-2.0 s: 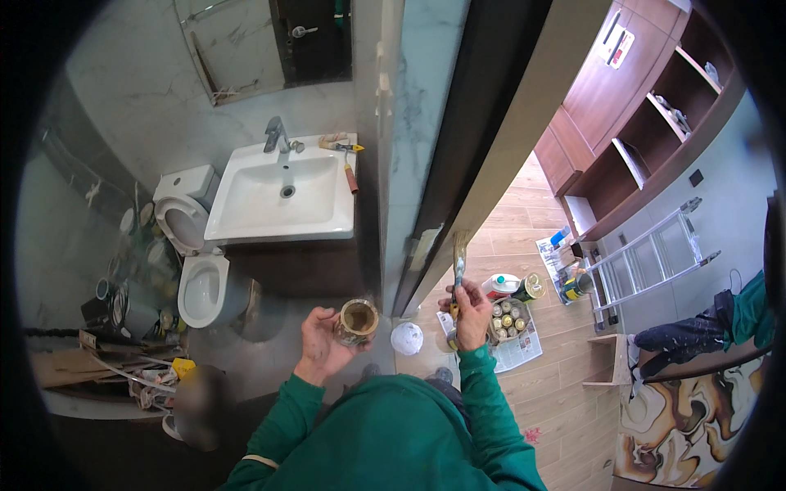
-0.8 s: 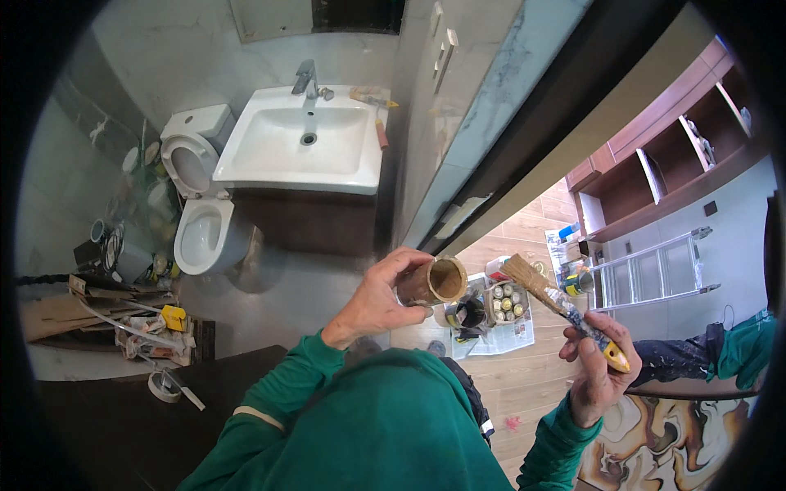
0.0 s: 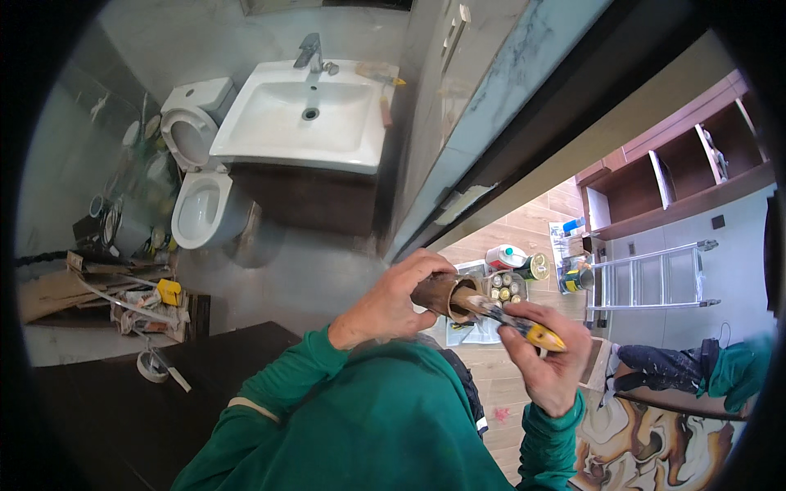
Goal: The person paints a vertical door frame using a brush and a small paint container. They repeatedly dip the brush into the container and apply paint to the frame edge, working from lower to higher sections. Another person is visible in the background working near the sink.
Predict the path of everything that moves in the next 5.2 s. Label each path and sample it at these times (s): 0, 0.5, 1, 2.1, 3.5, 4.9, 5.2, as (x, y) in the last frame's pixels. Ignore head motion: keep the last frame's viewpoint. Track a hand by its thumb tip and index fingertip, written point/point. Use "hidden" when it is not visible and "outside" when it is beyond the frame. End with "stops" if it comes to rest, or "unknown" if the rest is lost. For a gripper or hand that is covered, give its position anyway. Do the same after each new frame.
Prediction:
small jar of tan paint: (446, 296) (425, 265) (381, 235) (317, 222) (320, 223) stops
paintbrush with yellow-tipped handle: (507, 319) (494, 316) (424, 292) (471, 256) (468, 247) (451, 251) (460, 246)
left hand: (433, 311)/(453, 270) (423, 288)/(429, 242) (371, 257)/(387, 218) (315, 247)/(319, 211) (317, 249)/(323, 212) stops
right hand: (504, 333)/(513, 309) (510, 347)/(519, 327) (426, 326)/(444, 304) (454, 269)/(466, 269) (451, 247)/(466, 252) (433, 256)/(445, 259) (438, 251)/(452, 255)

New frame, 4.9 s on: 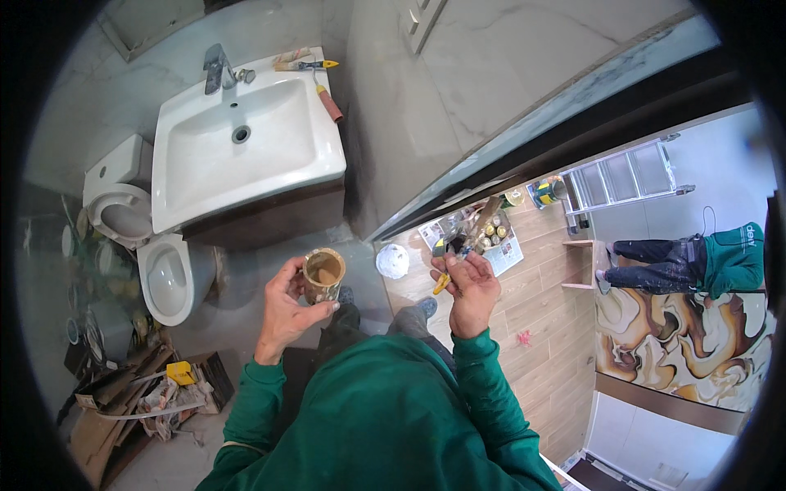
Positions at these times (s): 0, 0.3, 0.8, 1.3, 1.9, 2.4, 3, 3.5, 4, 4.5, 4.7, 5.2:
small jar of tan paint: (323, 275) (329, 275) (335, 282) (386, 272) (510, 273) (512, 301) (544, 304) (536, 279) (508, 262) (428, 310) (407, 315) (379, 279)
paintbrush with yellow-tipped handle: (467, 244) (473, 235) (529, 256) (556, 281) (622, 292) (610, 299) (615, 308) (625, 312) (641, 272) (684, 222) (651, 206) (567, 261)
left hand: (333, 304)/(319, 264) (338, 304)/(325, 263) (343, 311)/(332, 268) (390, 305)/(384, 259) (507, 295)/(509, 252) (511, 315)/(514, 281) (540, 317)/(549, 286) (539, 299)/(531, 264) (522, 290)/(501, 254) (453, 324)/(421, 302) (431, 332)/(398, 310) (396, 299)/(363, 263)
right hand: (453, 258)/(462, 252) (456, 250)/(466, 245) (516, 270)/(518, 266) (559, 314)/(562, 294) (637, 310)/(635, 286) (625, 306)/(622, 287) (619, 317)/(620, 297) (633, 324)/(633, 306) (659, 291)/(651, 266) (684, 265)/(692, 235) (673, 258)/(666, 223) (568, 290)/(559, 269)

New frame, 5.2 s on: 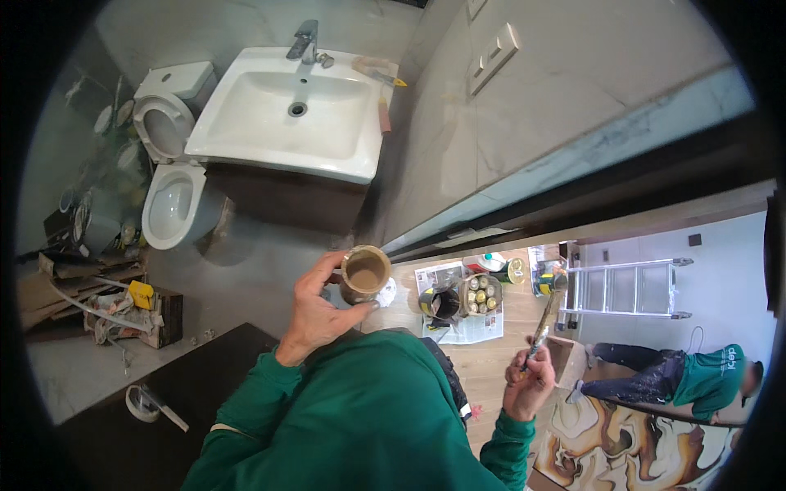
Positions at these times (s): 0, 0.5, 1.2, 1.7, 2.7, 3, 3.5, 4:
small jar of tan paint: (364, 275) (318, 253) (302, 259) (399, 295) (492, 289) (519, 293) (410, 327) (342, 269)
paintbrush with yellow-tipped handle: (543, 331) (524, 357) (495, 354) (495, 367) (499, 389) (495, 386) (493, 381) (549, 315)
left hand: (371, 300)/(355, 255) (323, 277)/(314, 235) (306, 280)/(297, 238) (392, 309)/(404, 276) (477, 305)/(490, 267) (501, 310)/(521, 270) (405, 342)/(422, 302) (347, 292)/(351, 245)
right hand: (534, 359)/(532, 338) (508, 371)/(504, 362) (477, 363)/(473, 364) (471, 371)/(471, 372) (480, 389)/(478, 388) (473, 385)/(474, 383) (477, 386)/(474, 377) (537, 337)/(538, 319)

